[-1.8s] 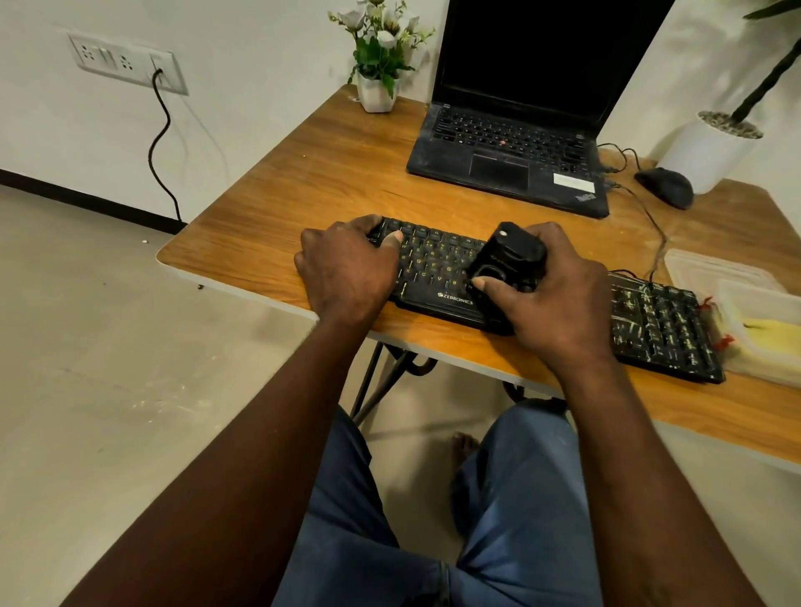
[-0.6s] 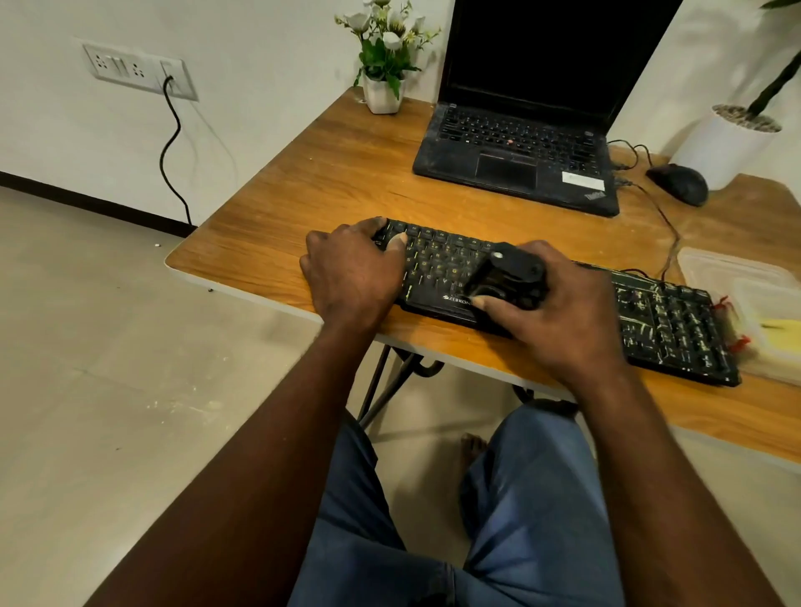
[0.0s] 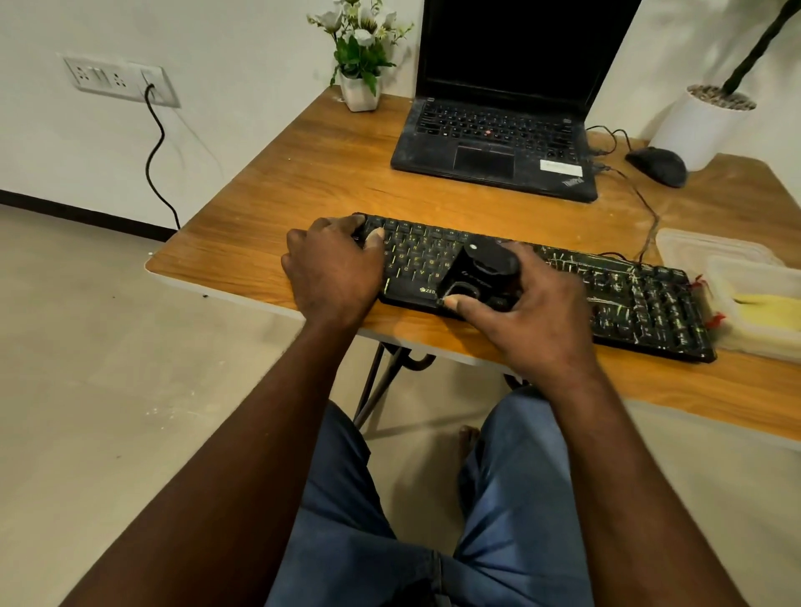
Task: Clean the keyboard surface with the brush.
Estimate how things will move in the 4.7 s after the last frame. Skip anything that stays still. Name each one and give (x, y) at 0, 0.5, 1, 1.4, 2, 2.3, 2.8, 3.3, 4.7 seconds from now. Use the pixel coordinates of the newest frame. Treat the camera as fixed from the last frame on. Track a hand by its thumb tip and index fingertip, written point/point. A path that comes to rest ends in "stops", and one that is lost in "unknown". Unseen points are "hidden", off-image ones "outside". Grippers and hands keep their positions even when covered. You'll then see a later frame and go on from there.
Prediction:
black cleaning brush: (479, 274) (462, 275) (478, 301) (575, 305) (513, 247) (513, 228) (506, 214) (489, 199) (596, 212)
left hand: (374, 225)/(355, 216) (383, 220)/(352, 206) (379, 225)/(347, 205) (415, 241)/(396, 213) (448, 268)/(448, 245) stops
right hand: (452, 295)/(484, 243) (436, 293)/(470, 246) (444, 317)/(468, 277) (536, 317)/(580, 274) (493, 273)/(515, 221) (492, 255)/(517, 203) (485, 240)/(510, 192) (468, 227)/(490, 178) (573, 239)/(596, 192)

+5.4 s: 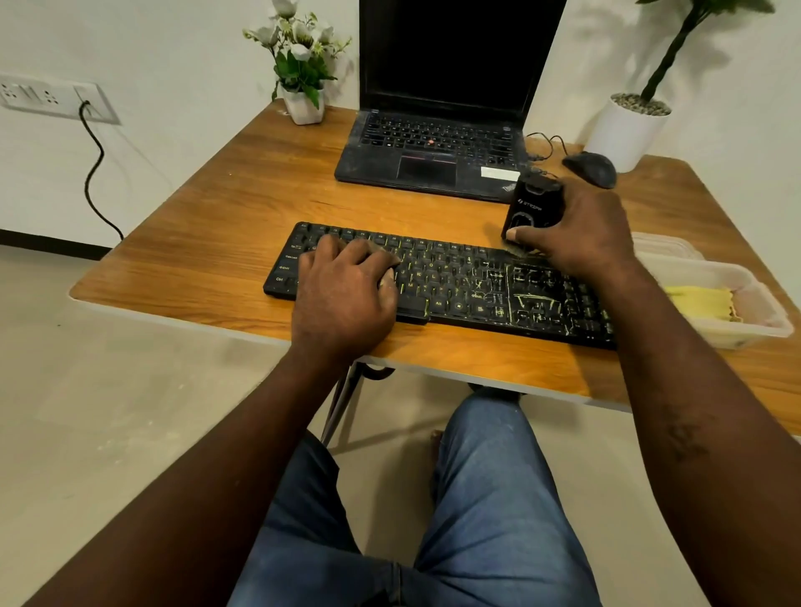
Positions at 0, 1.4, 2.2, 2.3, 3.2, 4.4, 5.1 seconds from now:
black cleaning brush: (532, 210) (511, 214) (456, 229) (436, 244) (453, 232) (388, 244) (409, 206)
left hand: (387, 275)/(386, 255) (388, 276)/(388, 257) (386, 273)/(385, 255) (387, 275)/(385, 255) (375, 274)/(384, 252) (336, 269)/(348, 237) (320, 275)/(314, 207)
right hand: (505, 232)/(536, 188) (488, 232)/(520, 184) (436, 260)/(455, 213) (421, 276)/(433, 231) (432, 258)/(455, 210) (370, 271)/(384, 226) (384, 231)/(414, 188)

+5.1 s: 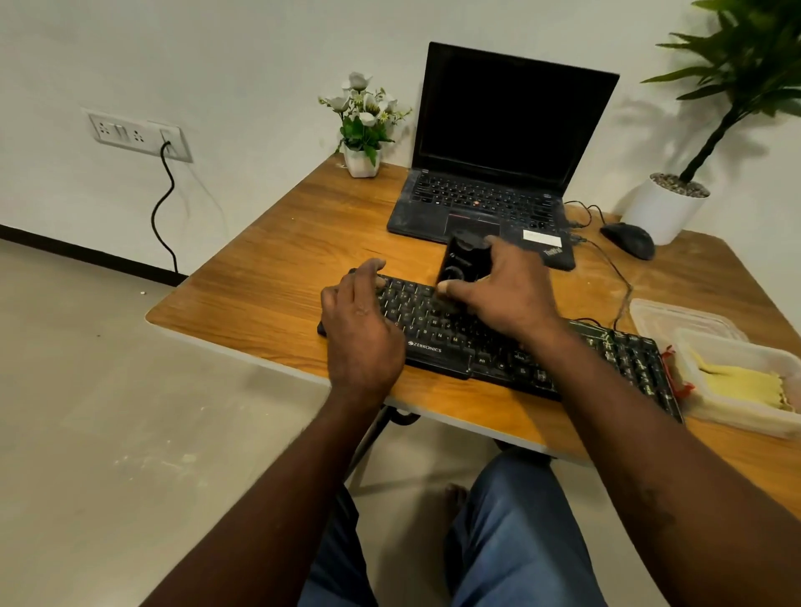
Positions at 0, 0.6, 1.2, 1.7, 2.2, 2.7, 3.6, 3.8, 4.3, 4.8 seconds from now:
black cleaning brush: (463, 267) (418, 281) (440, 253) (398, 258) (352, 258) (374, 240) (529, 326) (568, 322) (615, 368) (592, 387)
left hand: (375, 324)/(377, 261) (375, 321)/(372, 263) (370, 324)/(367, 259) (359, 326)/(347, 252) (359, 305)/(322, 249) (362, 321)/(325, 249) (412, 328)/(421, 302) (445, 343)/(460, 313) (537, 307)/(521, 295) (505, 374)/(479, 303)
right hand: (438, 288)/(467, 251) (401, 304)/(417, 263) (416, 270)/(446, 238) (378, 281)/(404, 246) (337, 285)/(356, 257) (358, 259)/(383, 226) (506, 346)/(532, 311) (540, 338)/(570, 306) (583, 373)/(626, 344) (560, 385)/(601, 362)

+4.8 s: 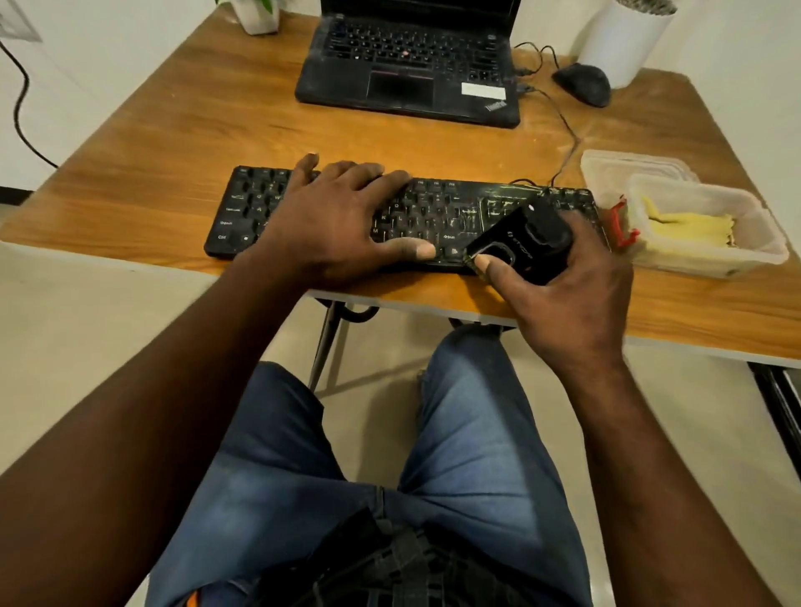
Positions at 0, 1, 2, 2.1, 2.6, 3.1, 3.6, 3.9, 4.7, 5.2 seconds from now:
black cleaning brush: (521, 244) (555, 250) (511, 176) (502, 166) (486, 155) (468, 177) (494, 154) (490, 161) (471, 157) (478, 145)
left hand: (429, 243)/(404, 171) (371, 295)/(393, 163) (432, 272)/(416, 224) (432, 273)/(416, 227) (412, 263)/(403, 252) (420, 266)/(401, 253) (424, 266)/(403, 251) (413, 237)/(383, 224) (420, 250)/(388, 198) (418, 247)/(378, 189)
right hand: (486, 247)/(531, 216) (512, 255)/(562, 217) (482, 201)/(514, 156) (476, 185)/(506, 133) (461, 179)/(491, 121) (447, 207)/(464, 160) (466, 183)/(496, 127) (466, 195)/(485, 139) (448, 191)/(469, 134) (452, 176)/(482, 114)

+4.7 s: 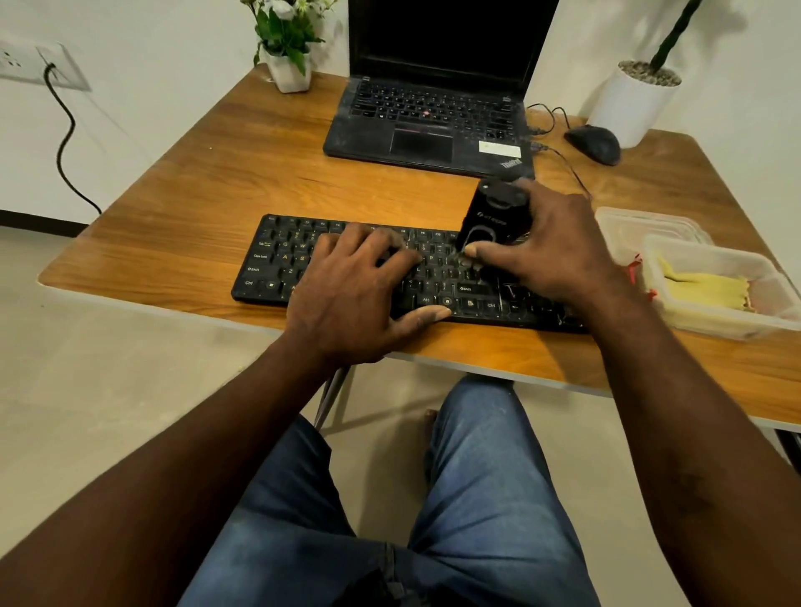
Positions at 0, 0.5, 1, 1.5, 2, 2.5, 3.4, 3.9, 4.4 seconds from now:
black cleaning brush: (492, 218) (499, 206) (496, 252) (519, 229) (510, 235) (542, 235) (476, 212) (507, 192) (488, 216)
right hand: (470, 249)/(490, 196) (473, 235)/(503, 177) (479, 285)/(490, 237) (494, 257)/(520, 211) (486, 270)/(500, 220) (519, 268)/(534, 225) (459, 244)/(472, 187) (485, 219)/(511, 168) (471, 243)/(489, 201)

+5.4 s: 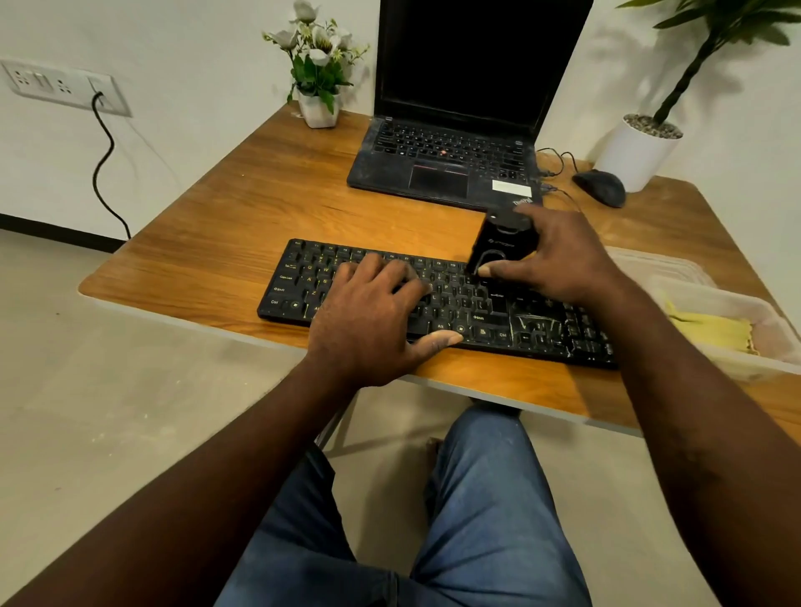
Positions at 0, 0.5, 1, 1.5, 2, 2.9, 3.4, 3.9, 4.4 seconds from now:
black cleaning brush: (502, 243) (468, 245) (464, 240) (300, 214) (442, 233) (542, 232) (556, 239) (575, 248) (576, 248)
left hand: (453, 331)/(417, 283) (451, 332)/(417, 284) (451, 334)/(421, 292) (438, 329)/(415, 301) (432, 321)/(413, 301) (488, 333)/(453, 286) (491, 343)/(462, 282) (492, 342)/(460, 286) (507, 345)/(461, 296)
right hand: (485, 275)/(494, 226) (453, 274)/(462, 223) (447, 272)/(457, 226) (290, 244)/(302, 203) (431, 267)/(435, 227) (520, 256)/(539, 210) (538, 264)/(557, 216) (558, 272)/(574, 227) (559, 271)/(576, 228)

